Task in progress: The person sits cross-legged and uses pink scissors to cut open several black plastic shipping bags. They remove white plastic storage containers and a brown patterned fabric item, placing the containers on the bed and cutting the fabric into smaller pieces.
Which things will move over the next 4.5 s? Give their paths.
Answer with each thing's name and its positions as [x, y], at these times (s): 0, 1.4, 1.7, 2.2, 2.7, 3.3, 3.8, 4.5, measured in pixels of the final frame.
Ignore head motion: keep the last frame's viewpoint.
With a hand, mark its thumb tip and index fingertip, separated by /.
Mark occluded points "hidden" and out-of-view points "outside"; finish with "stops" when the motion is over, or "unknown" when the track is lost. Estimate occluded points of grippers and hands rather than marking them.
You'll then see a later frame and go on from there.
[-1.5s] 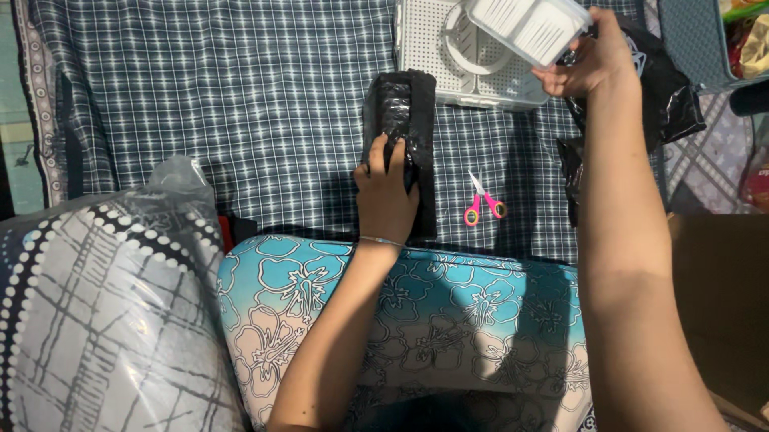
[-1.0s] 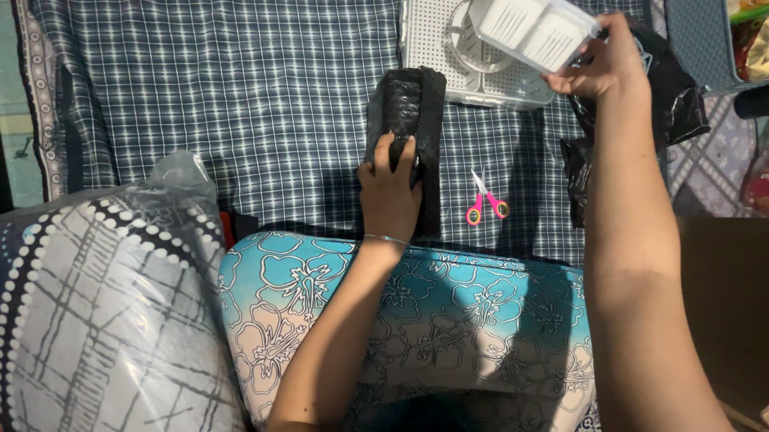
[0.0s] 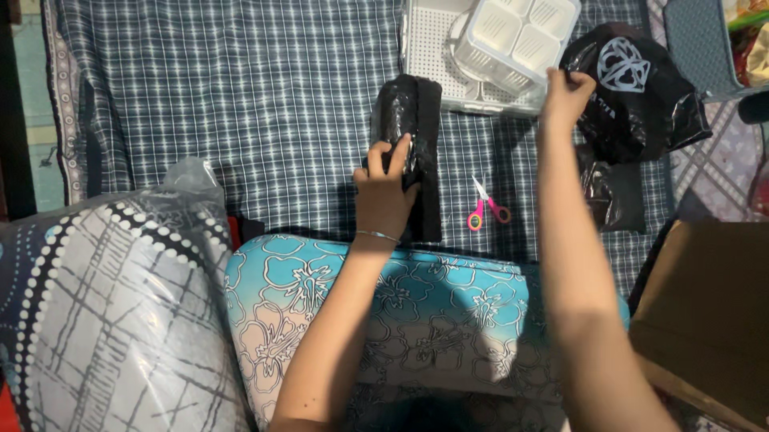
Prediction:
rectangular two-compartment plastic container: hidden hidden hidden hidden [441, 177] [434, 172] [451, 161] [462, 162]
black bubble wrap: [408, 134] [450, 178] [459, 178] [472, 177] [390, 182] [414, 189] stops
left hand: [417, 191]/[411, 140] [384, 180]/[357, 147] [391, 192]/[373, 154] [406, 176]/[378, 145] [332, 164]/[300, 124] [410, 192]/[389, 178] [410, 200]/[397, 163] [422, 200]/[402, 161]
right hand: [544, 72]/[560, 76] [572, 182]/[576, 178] [447, 194]/[452, 192] [479, 193]/[489, 183] [477, 196]/[484, 182] [473, 194]/[475, 186] [490, 196]/[492, 177] [507, 198]/[501, 177]

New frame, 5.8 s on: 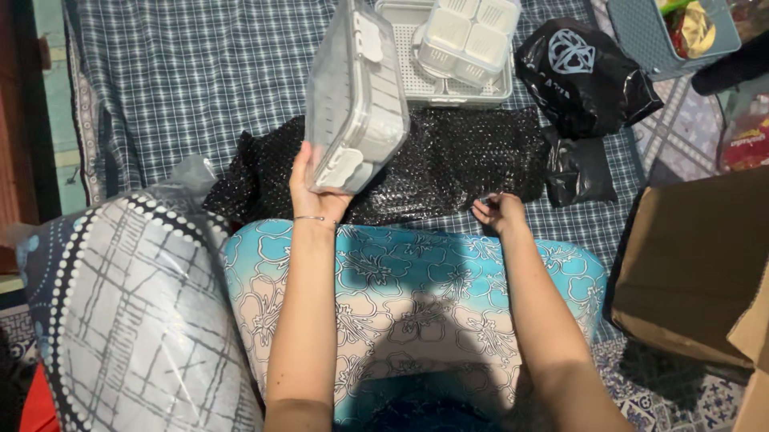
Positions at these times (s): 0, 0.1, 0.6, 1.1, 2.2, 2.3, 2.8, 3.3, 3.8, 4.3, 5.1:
square four-compartment plastic container: [470, 38] [470, 38] [470, 38] [466, 13] [625, 62] [628, 57] [622, 53] [600, 49] [477, 14] [467, 15] [467, 15]
rectangular two-compartment plastic container: [356, 96] [355, 97] [340, 107] [348, 120] [436, 43] [443, 38] [456, 39] [436, 60] stops
black bubble wrap: [390, 170] [390, 170] [390, 170] [390, 170] [390, 170] [390, 170] [390, 170] [390, 170] [381, 173] [381, 175] [414, 155]
pink scissors: [485, 202] [482, 199] [475, 209] [467, 216] stops
left hand: [302, 144]/[328, 132] [301, 143]/[328, 136] [311, 143]/[314, 134] [331, 150]/[316, 147] [460, 61]/[419, 79] [472, 53]/[429, 75] [489, 60]/[455, 81] [482, 73]/[453, 89] [295, 163]/[255, 136] [303, 156]/[251, 131] [370, 135]/[357, 130]
right hand: [490, 194]/[496, 188] [491, 193]/[496, 187] [476, 206]/[491, 194] [507, 52]/[500, 63] [634, 126]/[629, 110] [636, 125]/[632, 106] [638, 116]/[633, 99] [624, 104]/[618, 85] [522, 41]/[510, 27] [549, 60]/[542, 70] [475, 186]/[472, 176]

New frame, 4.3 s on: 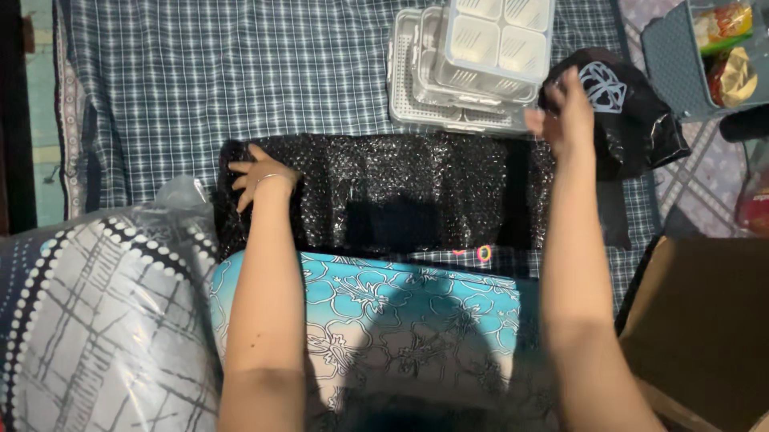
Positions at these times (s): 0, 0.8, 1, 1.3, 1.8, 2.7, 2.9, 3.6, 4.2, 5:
black bubble wrap: [384, 194] [421, 177] [393, 170] [388, 179] [539, 223] [761, 296] [752, 303] [735, 339] stops
pink scissors: [475, 253] [475, 253] [475, 253] [475, 253] [475, 253] [475, 253] [475, 253] [475, 253] [478, 236] [475, 221]
small black plastic mailer bag: [612, 216] [612, 216] [612, 216] [612, 216] [612, 216] [612, 216] [616, 203] [567, 202] [440, 194] [426, 170]
open cardboard box: [699, 330] [699, 330] [699, 330] [699, 330] [699, 330] [699, 330] outside outside [722, 333] [722, 333]
left hand: [302, 174]/[247, 147] [376, 157]/[362, 149] [425, 193]/[378, 152] [404, 206]/[381, 163] [417, 190]/[423, 172] [571, 233]/[570, 213] [594, 226]/[579, 197] [542, 214]/[537, 198] [408, 196]/[418, 181] [424, 192]/[422, 190]
right hand: [568, 83]/[559, 92] [484, 212]/[481, 201] [420, 236]/[417, 221] [428, 209]/[433, 200] [551, 238]/[564, 231] [711, 316]/[743, 316] [690, 315]/[710, 303] [729, 334]/[757, 301] [501, 253]/[504, 256] [470, 230]/[484, 224]

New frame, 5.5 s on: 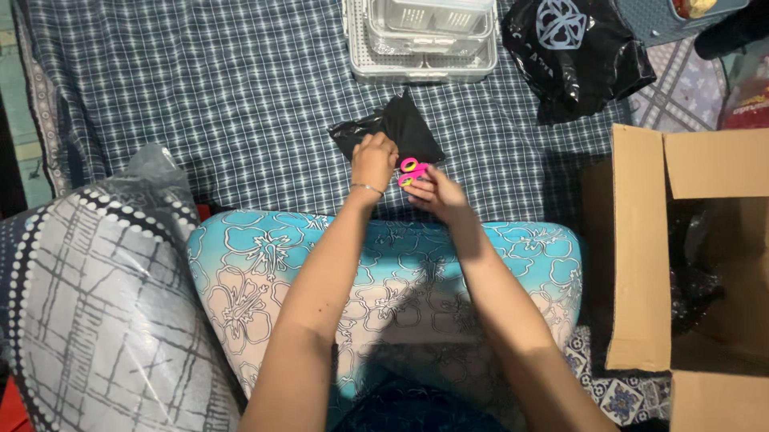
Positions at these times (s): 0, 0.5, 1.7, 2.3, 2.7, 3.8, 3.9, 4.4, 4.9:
pink scissors: [416, 172] [427, 167] [417, 177] [429, 175] [423, 187] [429, 145] [439, 146] [447, 153] [459, 153]
small black plastic mailer bag: [396, 130] [392, 125] [401, 141] [406, 142] [402, 140] [404, 141] [406, 144] [408, 151] [405, 154]
brown fabric item in clear plastic: hidden hidden hidden hidden hidden hidden [416, 152] [405, 159] [402, 160]
left hand: [397, 155]/[395, 155] [398, 154]/[396, 155] [398, 148]/[396, 146] [404, 163]/[402, 160] [396, 158]/[397, 154] [406, 165]/[403, 155] [408, 165]/[400, 153] [385, 159]/[386, 149] [366, 158]/[374, 147]
right hand: [431, 169]/[421, 175] [421, 165]/[418, 162] [419, 185]/[412, 187] [431, 173]/[420, 186] [428, 185]/[419, 200] [428, 149]/[432, 155] [432, 151]/[437, 154] [430, 169]/[460, 149] [446, 164]/[467, 152]

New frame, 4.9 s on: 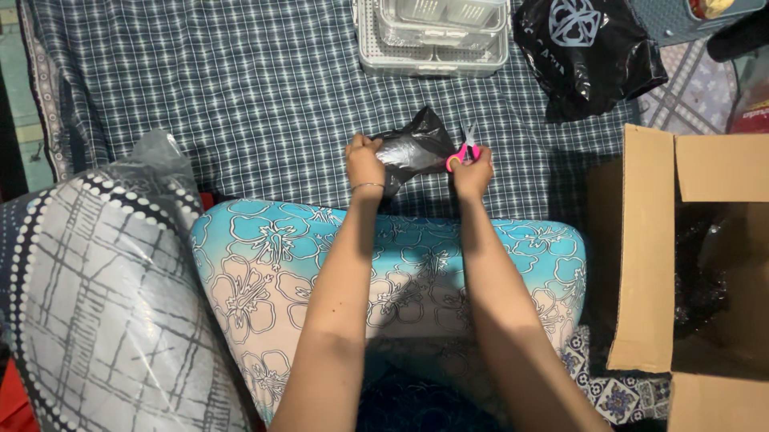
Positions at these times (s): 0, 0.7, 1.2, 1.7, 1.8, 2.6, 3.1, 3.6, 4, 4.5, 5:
pink scissors: [465, 150] [461, 149] [457, 140] [469, 142] [469, 144] [477, 163] [472, 161] [517, 187] outside outside [657, 248]
small black plastic mailer bag: [412, 149] [410, 154] [419, 148] [429, 135] [432, 138] [431, 163] [427, 161] [450, 170] [732, 244] [711, 254] [711, 254]
brown fabric item in clear plastic: [408, 155] [409, 158] [416, 162] [428, 158] [428, 161] [404, 134] [386, 134] [325, 127] [330, 124] [342, 130] [356, 139]
left hand: [373, 152]/[381, 141] [363, 160]/[376, 147] [390, 160]/[391, 141] [424, 182]/[411, 133] [421, 183]/[415, 136] [400, 158]/[386, 116] [358, 134]/[361, 119] [285, 142]/[314, 114] [292, 130]/[319, 98] [301, 133]/[333, 108] [318, 132]/[350, 115]
right hand: [453, 161]/[474, 149] [455, 150]/[451, 145] [452, 147]/[449, 140] [461, 145]/[462, 140] [462, 145]/[464, 143] [471, 162]/[471, 159] [460, 163]/[462, 160] [497, 182]/[521, 176] [746, 318]/outside [745, 352]/outside [638, 258]/[657, 247]

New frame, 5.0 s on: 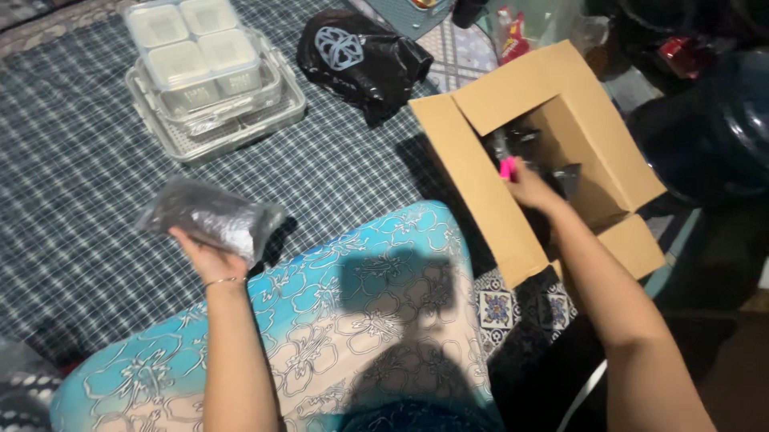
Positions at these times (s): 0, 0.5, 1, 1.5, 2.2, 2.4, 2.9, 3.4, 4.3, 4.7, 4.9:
pink scissors: [507, 163] [459, 222] [327, 215] [330, 234] [314, 244] [315, 242] [315, 249] [326, 231] [320, 235] [316, 245] [314, 254]
brown fabric item in clear plastic: [213, 220] [222, 215] [263, 198] [236, 202] [264, 198] [262, 200] [266, 198] [277, 204] [269, 206] [285, 227] [285, 269]
left hand: [167, 234]/[196, 202] [180, 226]/[218, 200] [285, 242]/[210, 203] [249, 232]/[241, 239] [283, 235]/[266, 236] [287, 238]/[270, 237] [270, 235]/[263, 228] [288, 237]/[280, 234] [254, 202]/[251, 196] [283, 214]/[281, 207] [302, 227]/[298, 226]
right hand: [499, 178]/[507, 162] [470, 194]/[452, 202] [309, 240]/[313, 210] [320, 238]/[302, 233] [327, 271]/[311, 263] [330, 267]/[314, 263] [323, 272]/[315, 265] [336, 224]/[325, 230] [345, 250]/[324, 225] [346, 256]/[311, 240] [346, 255]/[313, 247]

